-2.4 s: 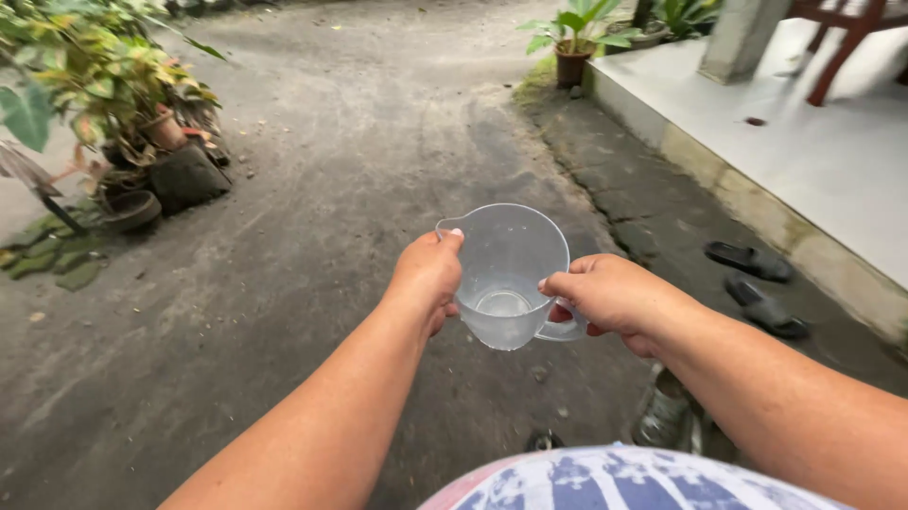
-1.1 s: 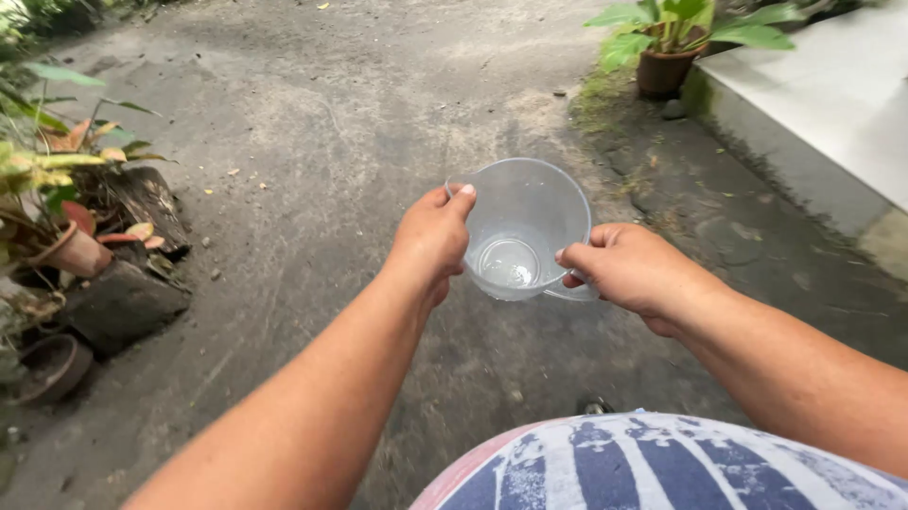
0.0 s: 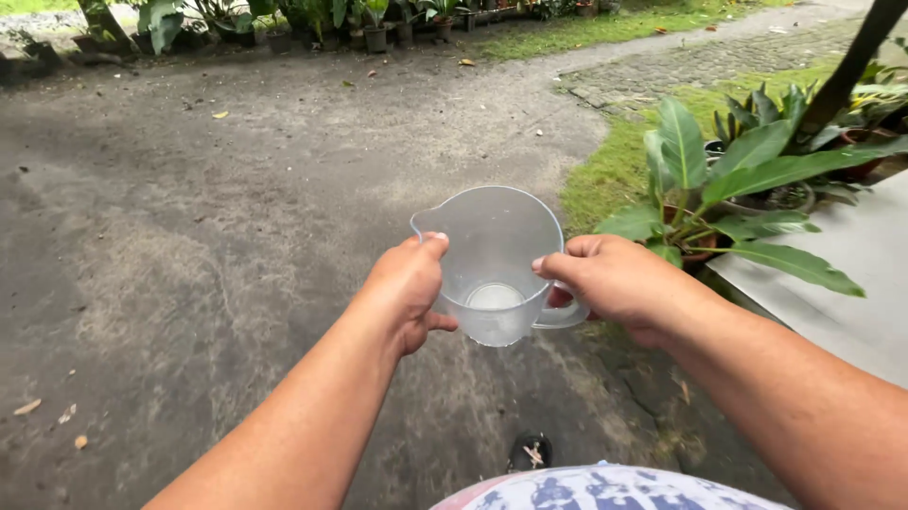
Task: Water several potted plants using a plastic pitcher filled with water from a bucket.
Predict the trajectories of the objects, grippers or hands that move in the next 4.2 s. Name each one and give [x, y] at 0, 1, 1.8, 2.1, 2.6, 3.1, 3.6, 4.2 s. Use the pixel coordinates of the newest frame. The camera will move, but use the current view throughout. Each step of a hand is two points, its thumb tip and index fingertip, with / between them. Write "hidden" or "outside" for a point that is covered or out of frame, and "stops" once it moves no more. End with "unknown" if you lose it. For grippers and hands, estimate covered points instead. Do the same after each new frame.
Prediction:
clear plastic pitcher: [492, 265] [469, 54] outside outside outside outside outside outside
left hand: [440, 236]/[439, 236] [448, 37]/[451, 50] outside outside outside outside outside outside
right hand: [540, 268]/[543, 287] [480, 51]/[484, 66] [528, 3]/[528, 13] outside/[550, 7] outside outside outside outside

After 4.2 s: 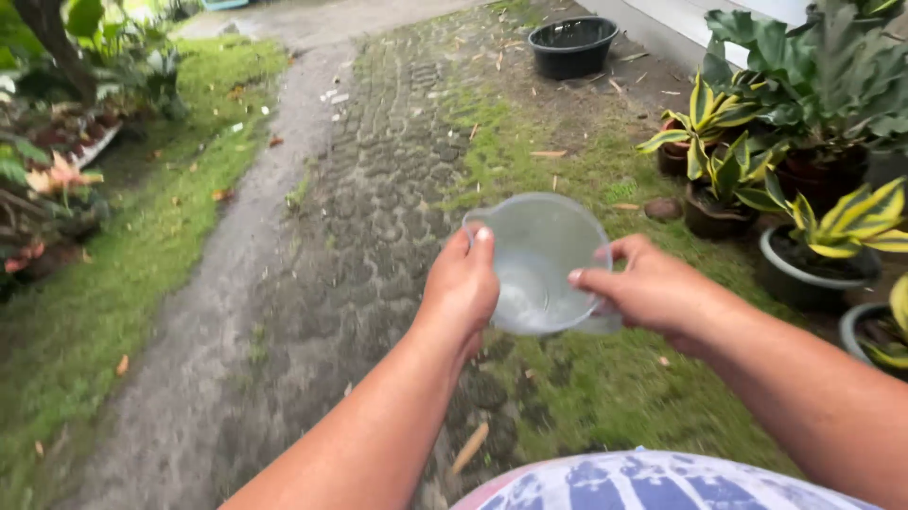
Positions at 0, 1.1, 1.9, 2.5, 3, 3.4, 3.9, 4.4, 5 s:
clear plastic pitcher: [536, 265] [518, 7] outside outside outside outside outside [570, 26] [574, 36]
left hand: [483, 234]/[487, 228] outside outside outside outside outside outside/[549, 6] [556, 30]/[554, 41] [554, 37]/[552, 48]
right hand: [571, 276]/[597, 271] [523, 9]/[530, 23] outside outside outside outside outside [564, 27]/[576, 22] [566, 47]/[572, 41]

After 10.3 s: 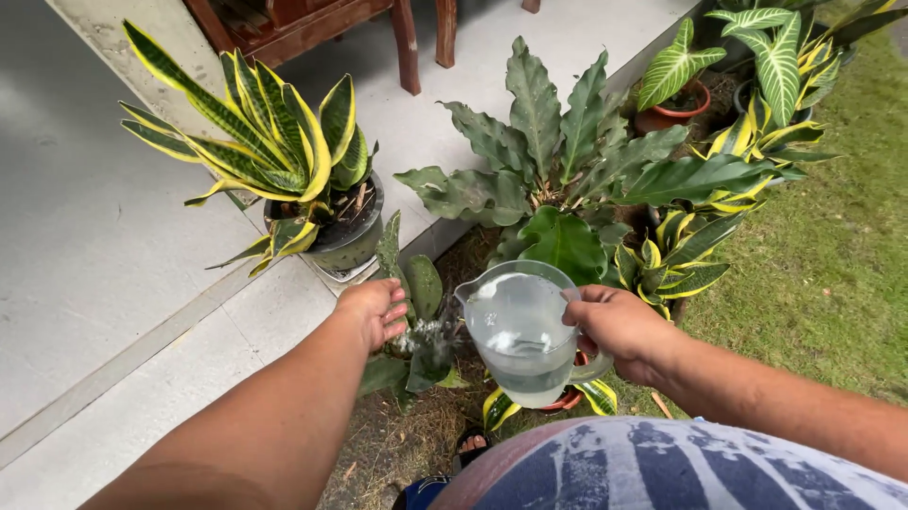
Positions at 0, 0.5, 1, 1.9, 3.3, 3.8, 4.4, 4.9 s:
clear plastic pitcher: [522, 333] [496, 322] [492, 312] [713, 330] outside outside outside outside
left hand: [399, 282]/[405, 285] [413, 281]/[421, 284] [396, 269]/[401, 277] [614, 230]/[617, 237] [828, 196]/[824, 201] [824, 188]/[823, 194] [812, 170]/[812, 172] [793, 172]/[794, 174]
right hand: [565, 314]/[555, 303] [518, 297]/[520, 297] [502, 278]/[513, 287] [800, 327]/[785, 320] outside outside outside outside

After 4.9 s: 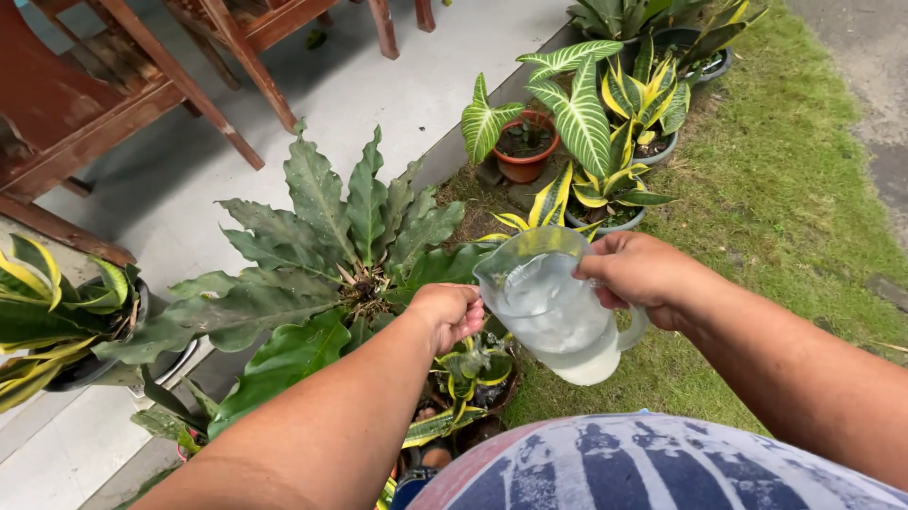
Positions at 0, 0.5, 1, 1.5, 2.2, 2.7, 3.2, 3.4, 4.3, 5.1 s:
clear plastic pitcher: [553, 303] [412, 241] [374, 223] [370, 203] [294, 242] [250, 287] [301, 289] [322, 286] [312, 289] outside
left hand: [475, 293]/[481, 292] [379, 231]/[384, 236] [334, 209]/[338, 208] [335, 203]/[341, 208] [230, 221]/[246, 232] [280, 289]/[287, 272] [313, 270]/[307, 266] [297, 250]/[299, 247] [236, 259]/[259, 270] outside
right hand: [575, 270]/[577, 272] [393, 217]/[437, 187] [363, 181]/[397, 177] [361, 170]/[393, 164] [329, 202]/[325, 189] [272, 244]/[267, 227] [316, 248]/[316, 231] [316, 240]/[335, 233] [333, 236]/[340, 234] outside/[129, 505]

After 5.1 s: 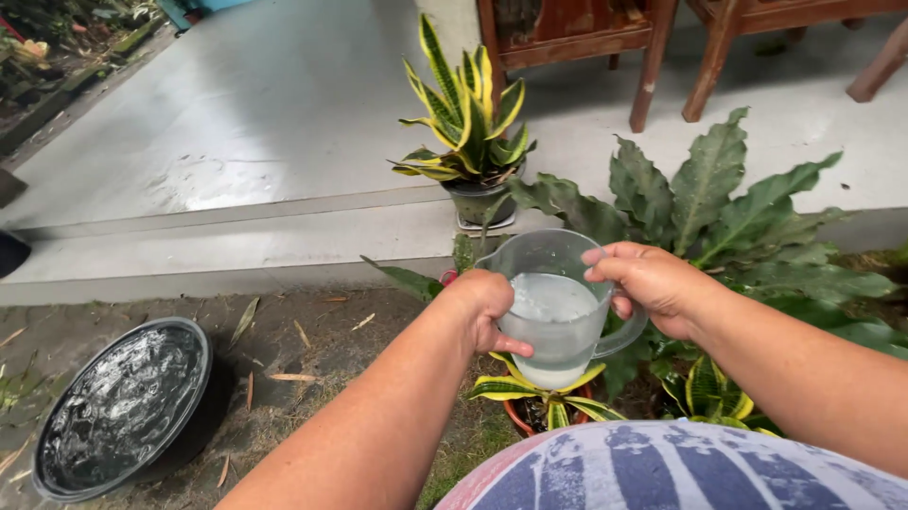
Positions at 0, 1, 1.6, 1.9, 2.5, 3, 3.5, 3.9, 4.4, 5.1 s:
clear plastic pitcher: [552, 307] [272, 316] [302, 289] [345, 257] [428, 230] [475, 233] [462, 181] [456, 120] [481, 168] [481, 132]
left hand: [513, 298]/[528, 293] [236, 323]/[259, 317] [270, 293]/[287, 295] [317, 259]/[331, 261] [407, 229]/[425, 231] [470, 244]/[477, 254] [480, 166]/[485, 167] [474, 127]/[482, 131] [464, 150]/[467, 160] [479, 153]/[482, 163]
right hand: [593, 274]/[584, 261] [240, 345]/[248, 342] [291, 330]/[303, 318] [339, 281]/[342, 280] [427, 211]/[446, 228] [462, 212]/[504, 222] [464, 161]/[499, 173] [450, 92]/[483, 106] [484, 137]/[517, 153] [485, 121]/[513, 125]

